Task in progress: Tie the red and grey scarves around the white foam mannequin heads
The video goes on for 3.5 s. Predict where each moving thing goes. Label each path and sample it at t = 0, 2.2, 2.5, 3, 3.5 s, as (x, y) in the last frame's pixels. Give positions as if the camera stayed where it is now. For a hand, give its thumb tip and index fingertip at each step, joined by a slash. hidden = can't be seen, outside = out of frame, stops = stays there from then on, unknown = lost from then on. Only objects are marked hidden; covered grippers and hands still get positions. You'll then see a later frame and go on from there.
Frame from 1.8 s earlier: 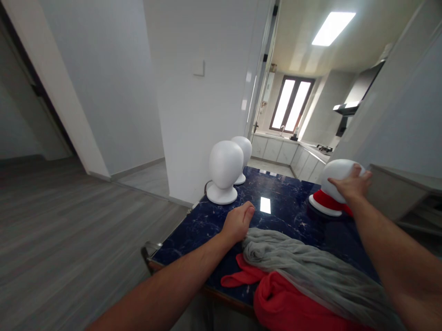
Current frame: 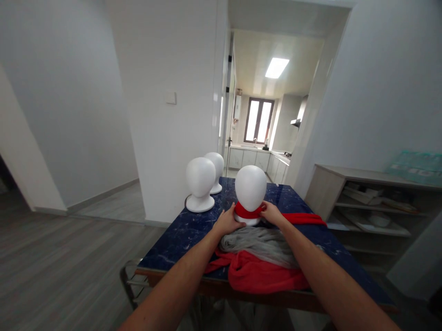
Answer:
bright red scarf: (259, 214) (336, 255) (265, 240) (279, 247) (279, 247)
left hand: (245, 225)/(237, 203) (216, 214)/(219, 212) (218, 214)/(221, 213) (237, 220)/(231, 204) (252, 210)/(242, 197)
right hand: (256, 215)/(254, 208) (436, 143)/(395, 155) (247, 217)/(250, 213) (307, 224)/(307, 231) (318, 231)/(319, 233)

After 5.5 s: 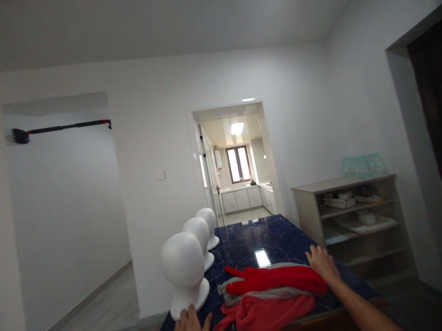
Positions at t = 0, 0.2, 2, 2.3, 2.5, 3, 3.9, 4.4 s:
bright red scarf: (276, 279) (276, 279) (276, 279) (276, 279) (276, 279) (250, 263) (223, 245) (223, 245)
grey scarf: (269, 294) (269, 294) (269, 294) (269, 294) (237, 293) (231, 275) (225, 256) (225, 256)
coral red scarf: (268, 312) (268, 312) (268, 312) (268, 312) (288, 309) (262, 278) (236, 247) (236, 247)

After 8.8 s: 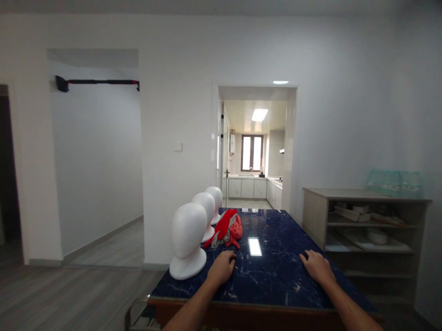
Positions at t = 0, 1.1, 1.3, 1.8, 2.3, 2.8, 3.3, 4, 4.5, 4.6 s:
white foam mannequin head: (189, 239) (188, 238) (188, 236) (226, 234) (259, 229) stops
bright red scarf: (224, 224) (224, 224) (224, 224) (224, 224) (224, 224) (224, 224) (224, 224) (224, 222) (227, 213) (227, 211)
left hand: (233, 261)/(237, 258) (187, 258)/(178, 246) (194, 254)/(186, 240) (231, 255)/(221, 236) (266, 250)/(258, 233) (255, 265)/(250, 242) (232, 253)/(231, 257) (226, 235)/(223, 236) (228, 198)/(228, 203) (228, 194)/(228, 200)

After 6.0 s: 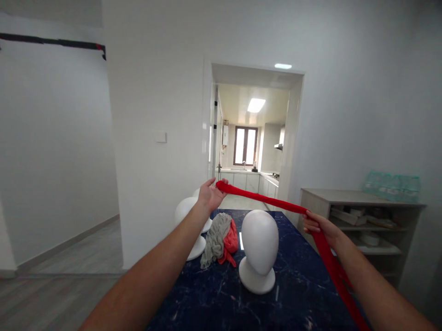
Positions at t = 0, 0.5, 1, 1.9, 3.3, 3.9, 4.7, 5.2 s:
white foam mannequin head: (259, 249) (259, 249) (259, 249) (259, 249) (260, 247) (259, 247) (266, 242) (310, 218)
bright red scarf: (282, 204) (282, 268) (278, 283) (270, 285) (274, 291) (282, 267) (294, 263) (303, 232)
left hand: (217, 179)/(223, 178) (212, 242)/(219, 235) (266, 294)/(272, 290) (262, 290)/(263, 277) (253, 280)/(246, 269) (252, 293)/(245, 255) (250, 295)/(249, 259) (255, 292)/(251, 264)
right hand: (304, 212)/(306, 220) (274, 256)/(276, 263) (265, 274)/(265, 278) (271, 288)/(270, 285) (318, 326)/(310, 318) (334, 261)/(331, 258) (260, 265)/(268, 251) (301, 229)/(315, 228)

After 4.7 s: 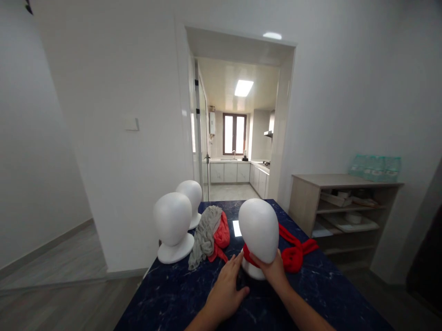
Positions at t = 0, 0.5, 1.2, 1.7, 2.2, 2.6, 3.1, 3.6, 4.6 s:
white foam mannequin head: (259, 236) (302, 205) (275, 202) stops
white foam mannequin head: (173, 225) (173, 225) (173, 225) (173, 225) (173, 225) (173, 225) (196, 222) (250, 245) (248, 249)
bright red scarf: (289, 255) (296, 219) (273, 217) (278, 218) stops
left hand: (244, 292)/(242, 254) (249, 289)/(244, 259) (250, 291)/(242, 259) (246, 283)/(241, 260) (180, 262)/(168, 260) (183, 243)/(170, 236) (198, 244)/(187, 234) (257, 273)/(242, 248) (224, 251)/(225, 243)
right hand: (253, 259)/(261, 243) (294, 216)/(307, 214) (270, 215)/(277, 211) (275, 251)/(280, 242) (276, 256)/(278, 248) stops

